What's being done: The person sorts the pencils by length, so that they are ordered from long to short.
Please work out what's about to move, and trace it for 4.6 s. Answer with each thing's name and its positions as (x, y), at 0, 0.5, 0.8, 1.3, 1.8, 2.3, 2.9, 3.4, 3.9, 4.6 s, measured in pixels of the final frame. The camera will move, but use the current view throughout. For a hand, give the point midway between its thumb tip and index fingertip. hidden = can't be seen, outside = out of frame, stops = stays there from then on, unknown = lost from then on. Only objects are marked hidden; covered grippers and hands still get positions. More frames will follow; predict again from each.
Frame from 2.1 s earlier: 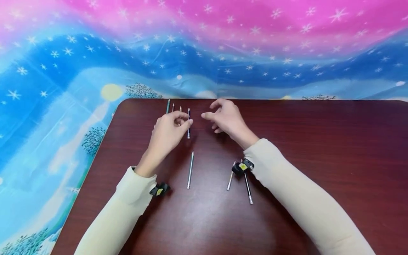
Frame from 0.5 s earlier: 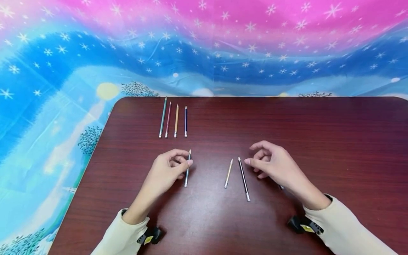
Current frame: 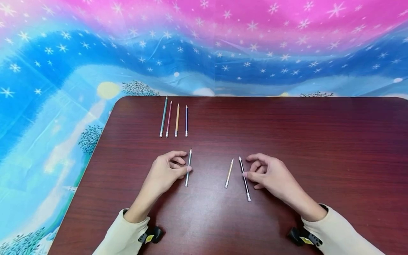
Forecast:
black pencil: (245, 179) (245, 179) (245, 179) (244, 179) (245, 176) (245, 176) (241, 169) (230, 149) (212, 134) (200, 123)
left hand: (191, 162) (195, 161) (197, 163) (200, 165) (200, 164) (198, 163) (192, 159) stops
right hand: (245, 168) (243, 172) (242, 173) (241, 173) (244, 171) (246, 171) (241, 165) (231, 145) (213, 129) (200, 118)

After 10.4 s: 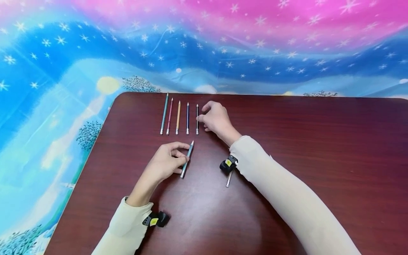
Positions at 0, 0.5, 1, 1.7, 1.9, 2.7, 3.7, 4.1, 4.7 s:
short teal pencil: (187, 159) (188, 147) (193, 132) (205, 121) stops
left hand: (191, 153) (191, 141) (195, 126) (208, 115) stops
right hand: (201, 114) (204, 118) (218, 126) (241, 138) (243, 141) (252, 144) (255, 146) stops

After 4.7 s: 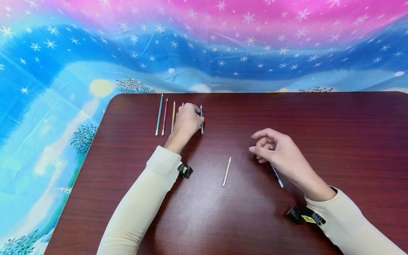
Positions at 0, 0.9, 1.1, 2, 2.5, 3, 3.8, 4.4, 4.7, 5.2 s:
short dark blue pencil: (276, 174) (276, 174) (276, 174) (276, 174) (276, 174) (276, 174) (274, 171) (274, 171) (274, 169) (260, 160)
short yellow pencil: (226, 172) (226, 172) (226, 172) (226, 172) (226, 172) (226, 172) (232, 172) (233, 173) (227, 169) (208, 159)
left hand: (205, 115) (202, 114) (202, 116) (207, 140) (220, 160) (231, 167) (241, 173) (238, 174) (230, 169) (211, 158)
right hand: (253, 144) (256, 144) (256, 145) (263, 146) (270, 150) (274, 159) (270, 166) (273, 166) (272, 163) (261, 154)

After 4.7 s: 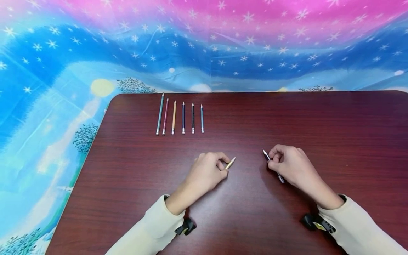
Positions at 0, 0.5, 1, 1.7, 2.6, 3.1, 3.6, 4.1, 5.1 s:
short dark blue pencil: (273, 166) (261, 157) (243, 144) (223, 125) (212, 119) stops
short yellow pencil: (227, 167) (208, 157) (202, 155) (199, 151) stops
left hand: (230, 167) (211, 156) (206, 153) (203, 150) stops
right hand: (272, 162) (261, 153) (244, 139) (222, 119) (212, 113) stops

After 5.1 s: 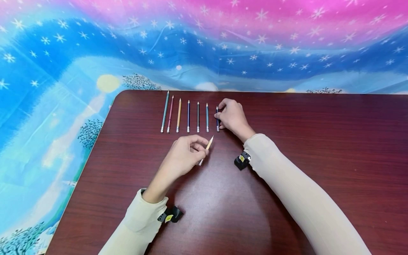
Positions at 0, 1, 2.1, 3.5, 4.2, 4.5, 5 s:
short yellow pencil: (206, 151) (205, 149) (224, 118) (234, 117) (235, 119) (233, 120) (231, 120)
left hand: (209, 150) (209, 147) (227, 114) (238, 112) (238, 114) (236, 115) (234, 115)
right hand: (218, 113) (220, 113) (258, 124) (279, 132) stops

